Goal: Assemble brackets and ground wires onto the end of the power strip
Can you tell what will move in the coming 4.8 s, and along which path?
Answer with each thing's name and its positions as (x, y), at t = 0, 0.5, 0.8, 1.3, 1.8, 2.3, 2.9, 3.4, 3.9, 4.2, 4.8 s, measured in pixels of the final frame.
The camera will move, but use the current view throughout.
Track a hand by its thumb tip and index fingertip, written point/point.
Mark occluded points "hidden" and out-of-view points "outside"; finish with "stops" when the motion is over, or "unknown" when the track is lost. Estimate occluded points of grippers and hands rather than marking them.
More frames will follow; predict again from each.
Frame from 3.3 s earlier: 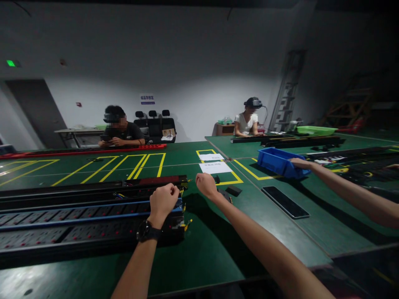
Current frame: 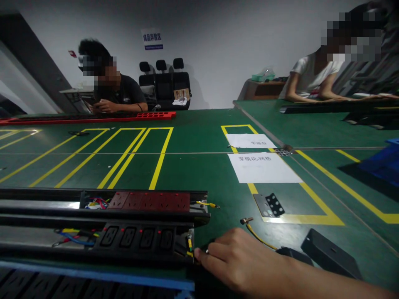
black four-outlet socket module: (137, 238) (137, 238) (137, 238) (139, 237) (113, 239) (81, 236) (52, 252) stops
short yellow-green ground wire: (190, 247) (191, 248) (196, 250) (190, 250) (189, 248) (189, 247) (189, 240) (188, 248) (190, 261) (188, 260) (195, 271)
right hand: (208, 267)/(198, 262) (213, 266)/(206, 263) (208, 247)/(203, 250) (212, 283)/(188, 262) (211, 286)/(188, 256) (207, 279)/(189, 257) (194, 261)/(187, 258) (197, 270)/(183, 266) outside/(183, 294) (202, 292)/(190, 285) (210, 273)/(193, 279)

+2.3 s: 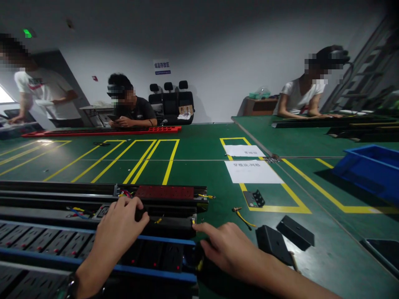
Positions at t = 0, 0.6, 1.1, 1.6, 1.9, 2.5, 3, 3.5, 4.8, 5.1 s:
black four-outlet socket module: (121, 211) (107, 217) stops
short yellow-green ground wire: (194, 222) (194, 217) (193, 218) (194, 222) (193, 220) (198, 229) (200, 230) (198, 230) (197, 225) (196, 224)
left hand: (144, 212)/(140, 211) (157, 227)/(160, 225) (148, 224)/(151, 228) (142, 230)/(148, 235) (143, 230)/(149, 235) (146, 230)/(151, 234) (152, 229)/(153, 230) (152, 228)/(153, 229) (155, 234)/(154, 229) (156, 232)/(154, 227)
right hand: (206, 242)/(194, 229) (197, 229)/(192, 229) (199, 230)/(190, 229) (199, 243)/(190, 240) (202, 236)/(194, 234) (207, 229)/(197, 234) (210, 231)/(209, 224) (204, 241)/(198, 240) (205, 223)/(194, 228) (205, 224)/(192, 228)

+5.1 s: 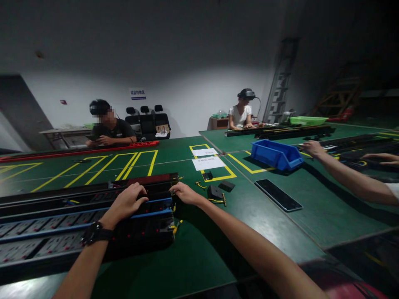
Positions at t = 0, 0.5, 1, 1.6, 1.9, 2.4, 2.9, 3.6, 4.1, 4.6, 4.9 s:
black four-outlet socket module: (107, 196) (107, 196) (110, 196) (114, 196) (118, 197) (128, 197) stops
right hand: (177, 192)/(169, 196) (178, 193)/(174, 191) (177, 197)/(175, 197) (177, 200)/(174, 189) (177, 198)/(175, 191) (175, 199)/(175, 189) (177, 194)/(175, 189) (180, 196)/(175, 194) (182, 196)/(176, 191) (180, 193)/(178, 194) (182, 193)/(177, 188)

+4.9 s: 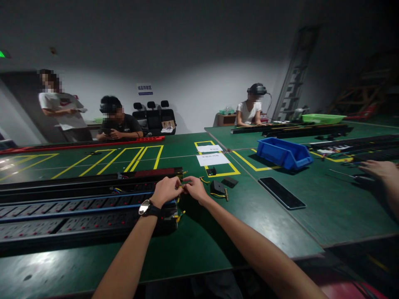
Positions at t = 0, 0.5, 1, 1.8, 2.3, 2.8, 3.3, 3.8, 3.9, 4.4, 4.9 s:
left hand: (181, 188)/(179, 186) (179, 187)/(180, 186) (178, 190)/(179, 186) (169, 186)/(173, 188) (170, 186)/(171, 188) (170, 185)/(171, 188) (174, 187)/(175, 190) (178, 187)/(177, 186) (178, 186)/(177, 186) stops
right hand: (186, 187)/(181, 181) (188, 190)/(183, 179) (187, 193)/(180, 178) (183, 188)/(181, 181) (178, 189)/(177, 183) (179, 188)/(175, 183) (180, 189)/(178, 189) stops

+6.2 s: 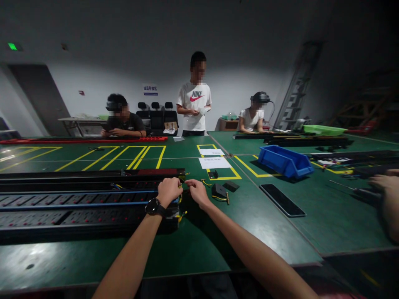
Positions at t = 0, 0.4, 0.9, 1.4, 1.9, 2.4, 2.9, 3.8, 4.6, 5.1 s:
short yellow-green ground wire: (184, 183) (183, 186) (182, 186) (182, 185) (181, 198) (181, 198) (181, 198) (181, 198) (180, 191) (180, 191)
right hand: (191, 189)/(183, 183) (189, 191)/(180, 185) (186, 186)/(181, 183) (180, 185)/(181, 186) (197, 192)/(193, 191) (195, 200)/(190, 200) (194, 201)/(189, 202) (189, 189)/(187, 193) (180, 186)/(181, 190) (181, 191)/(181, 188)

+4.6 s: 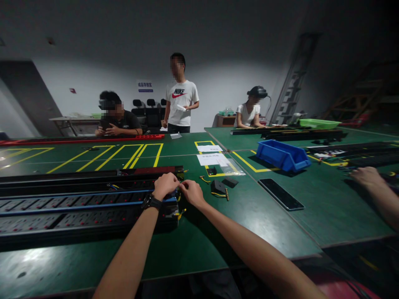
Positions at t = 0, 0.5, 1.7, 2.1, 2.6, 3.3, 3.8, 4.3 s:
right hand: (179, 184)/(179, 188) (180, 188)/(180, 186) (179, 188)/(178, 186) (180, 188)/(177, 187) (183, 190)/(175, 186) stops

